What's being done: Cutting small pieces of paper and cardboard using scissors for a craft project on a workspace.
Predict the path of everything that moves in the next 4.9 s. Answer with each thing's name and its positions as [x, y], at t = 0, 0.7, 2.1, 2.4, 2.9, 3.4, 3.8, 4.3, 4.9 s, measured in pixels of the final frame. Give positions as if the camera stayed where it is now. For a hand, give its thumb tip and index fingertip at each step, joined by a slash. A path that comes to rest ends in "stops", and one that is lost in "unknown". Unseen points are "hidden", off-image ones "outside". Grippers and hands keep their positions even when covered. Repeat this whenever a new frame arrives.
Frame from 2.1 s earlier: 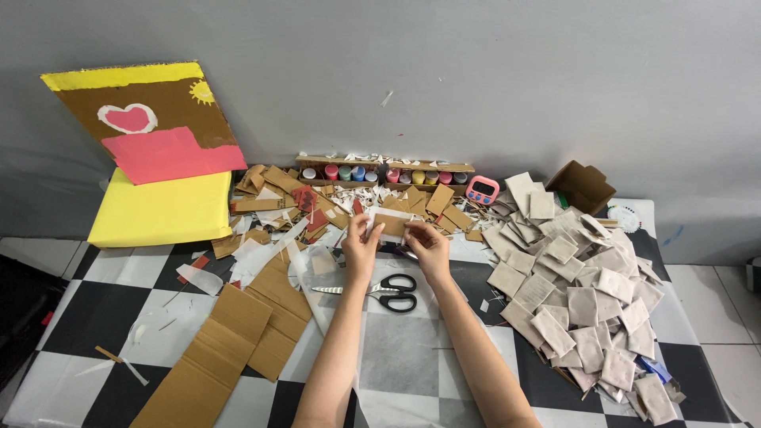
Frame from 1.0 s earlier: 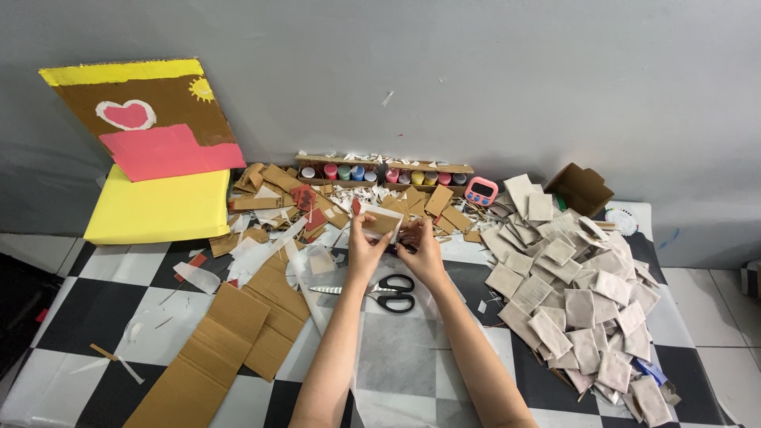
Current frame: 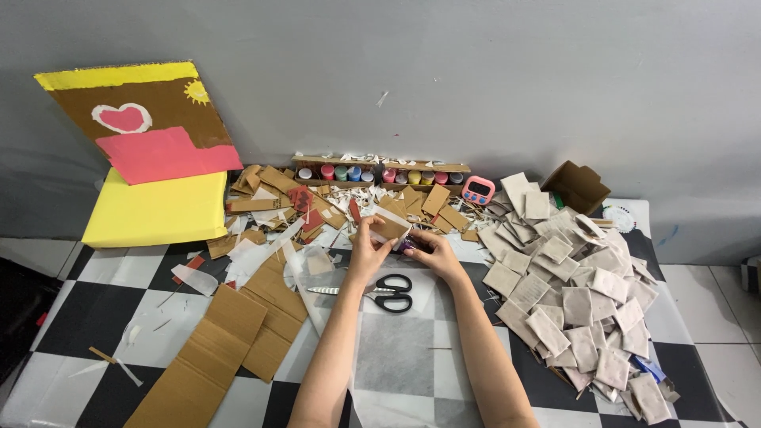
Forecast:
purple stapler: [408, 245] [409, 246] [414, 244] [421, 233] [425, 236] [438, 246] [438, 246] [432, 243] [425, 238]
left hand: [395, 239]/[382, 223] [402, 245]/[390, 229] [386, 231]/[389, 234] [375, 224]/[371, 218] [382, 228]/[370, 218] [383, 227]/[372, 221] [390, 234]/[381, 225] [398, 237]/[396, 231] [387, 233]/[373, 218]
right hand: [406, 252]/[406, 230] [405, 250]/[405, 240] [406, 249]/[406, 241] [411, 237]/[421, 223] [417, 233]/[429, 213] [391, 248]/[393, 229] [394, 239]/[397, 236] [406, 234]/[408, 234] [416, 231]/[423, 224]

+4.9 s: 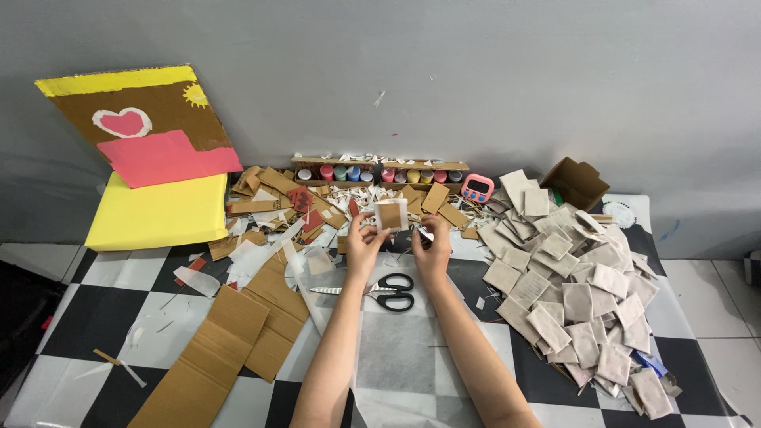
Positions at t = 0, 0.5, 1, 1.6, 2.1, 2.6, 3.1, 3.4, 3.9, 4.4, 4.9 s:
small cardboard piece wrapped in white paper: [391, 215] [385, 212] [385, 212] [393, 217] [397, 223] [397, 225] [397, 226] [397, 226] [372, 211] [384, 221] [389, 228]
purple stapler: [424, 235] [421, 236] [412, 228] [403, 240] [402, 241] [397, 241] [397, 242] [399, 242] [401, 234] [407, 236] [405, 245]
left hand: [387, 231]/[372, 216] [386, 228]/[380, 221] [385, 227]/[381, 221] [391, 229]/[387, 234] [397, 231]/[391, 240] [410, 254]/[399, 231] [409, 250]/[401, 232] [409, 246]/[402, 231] [368, 219]/[374, 213] stops
right hand: [416, 229]/[423, 221] [415, 238]/[432, 219] [402, 233]/[412, 218] [395, 244]/[396, 227] [396, 244]/[396, 226] [394, 242]/[394, 227] [396, 240]/[394, 227] [396, 239]/[395, 226] [390, 240]/[397, 219] [399, 237]/[398, 220] [404, 237]/[401, 224]

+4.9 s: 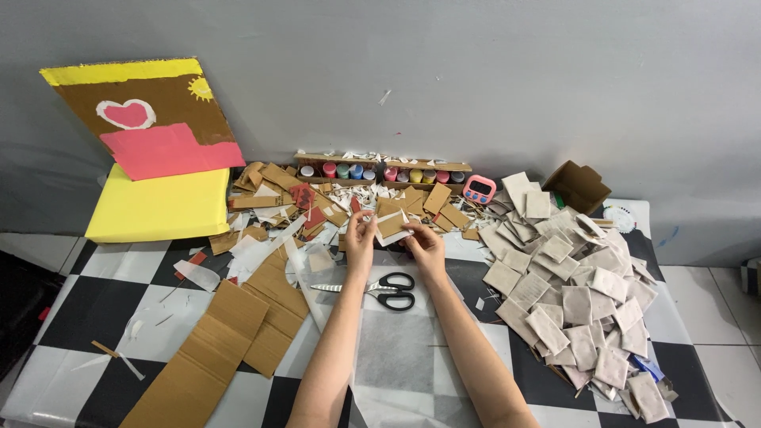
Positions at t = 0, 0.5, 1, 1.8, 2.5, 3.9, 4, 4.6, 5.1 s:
left hand: [374, 219]/[372, 212] [389, 233]/[387, 224] [391, 227]/[386, 226] [387, 224]/[375, 218] [385, 224]/[372, 215] [379, 221]/[375, 221] [384, 221]/[379, 222] [389, 223]/[385, 226] [391, 224]/[386, 226]
right hand: [405, 236]/[403, 223] [409, 230]/[410, 221] [411, 228]/[412, 223] [415, 227]/[419, 227] [410, 230]/[417, 219] [393, 240]/[399, 224] stops

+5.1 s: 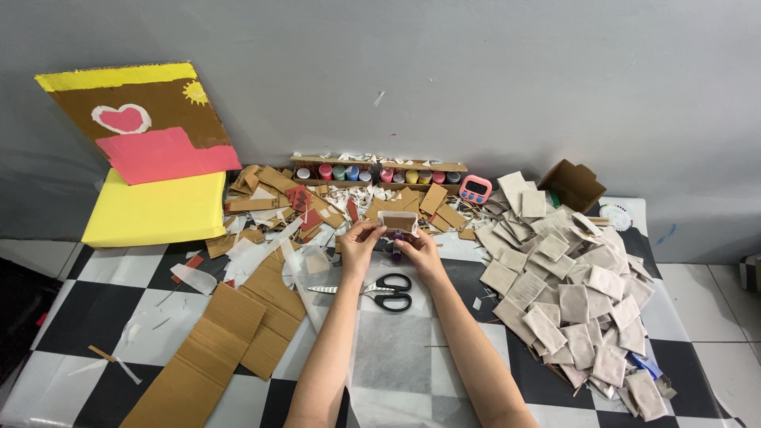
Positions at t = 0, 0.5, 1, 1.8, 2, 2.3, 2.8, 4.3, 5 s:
small cardboard piece wrapped in white paper: [398, 222] [396, 227] [395, 226] [395, 227] [395, 226] [395, 227] [384, 216] [383, 222] [402, 220]
left hand: [387, 226]/[382, 228] [402, 239]/[393, 228] [399, 237]/[393, 231] [398, 232]/[394, 233] [398, 233]/[394, 231] [400, 231]/[395, 228] [373, 222]/[375, 221] [378, 223]/[359, 211] [399, 233]/[395, 224]
right hand: [395, 241]/[396, 224] [394, 242]/[395, 230] [393, 243]/[393, 232] [391, 238]/[391, 234] [392, 238]/[391, 234] [393, 238]/[391, 234] [392, 236]/[391, 225] [401, 230]/[403, 218] [404, 229]/[408, 224]

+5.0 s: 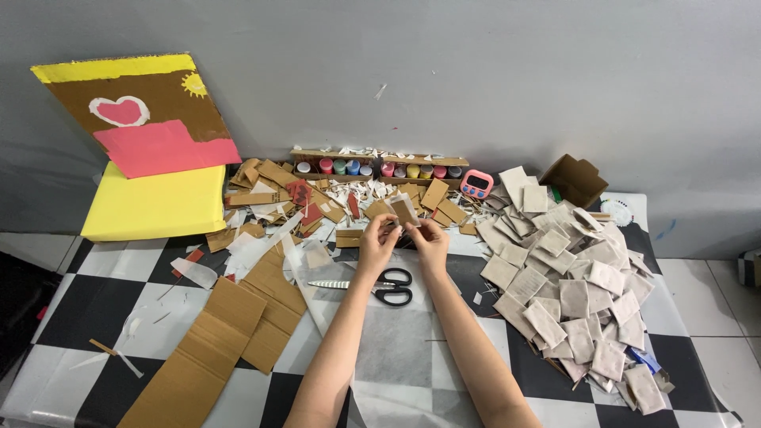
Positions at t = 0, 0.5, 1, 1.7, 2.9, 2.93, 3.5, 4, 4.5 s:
small cardboard piece wrapped in white paper: [403, 214] [401, 216] [399, 216] [388, 216] [387, 213] [387, 213] [385, 213] [398, 216] [405, 219]
purple stapler: [404, 240] [404, 240] [404, 240] [406, 224] [409, 228] [408, 228] [432, 228] [407, 230] [405, 234]
left hand: [400, 228]/[396, 219] [394, 226]/[396, 216] [401, 230]/[394, 216] [389, 222]/[383, 214] [388, 224]/[380, 215] [387, 223]/[380, 215] [385, 221]/[377, 211] [394, 224]/[390, 212] [397, 227]/[399, 219]
right hand: [405, 223]/[409, 219] [409, 225]/[411, 219] [398, 231]/[404, 218] [398, 232]/[412, 226] [396, 236]/[419, 216] [398, 236]/[419, 217] [437, 219]/[429, 201] [400, 235]/[403, 216] [396, 239]/[400, 231]

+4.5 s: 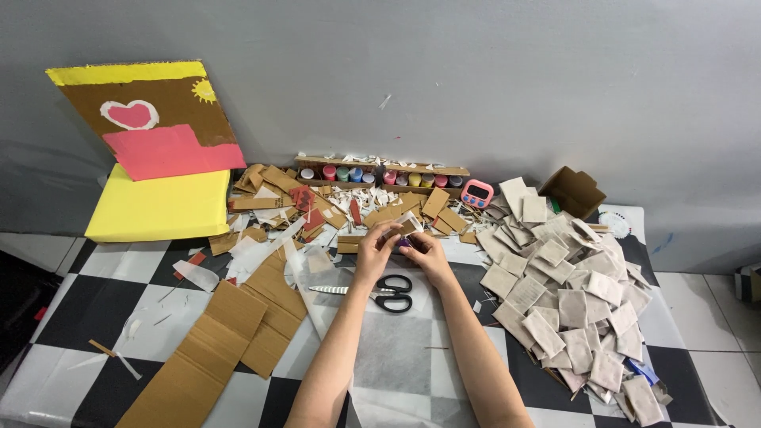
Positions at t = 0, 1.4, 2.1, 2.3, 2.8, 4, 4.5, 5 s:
small cardboard piece wrapped in white paper: [407, 226] [408, 231] [391, 222] [386, 217] [383, 222] [368, 213] [351, 212] [375, 220]
black-handled scissors: [372, 291] [372, 291] [372, 291] [372, 291] [372, 291] [369, 292] [418, 273] [422, 266]
left hand: [399, 234]/[401, 226] [387, 231]/[396, 222] [375, 225]/[378, 213] [376, 228]/[375, 212] [372, 227]/[377, 221] [376, 226]/[361, 212] [363, 224]/[345, 206] [380, 233]/[368, 214]
right hand: [397, 245]/[401, 237] [402, 244]/[405, 238] [413, 231]/[412, 225] [412, 230]/[411, 223] [405, 238]/[418, 216] [405, 298]/[396, 282] [425, 289]/[421, 290] [423, 284]/[425, 290]

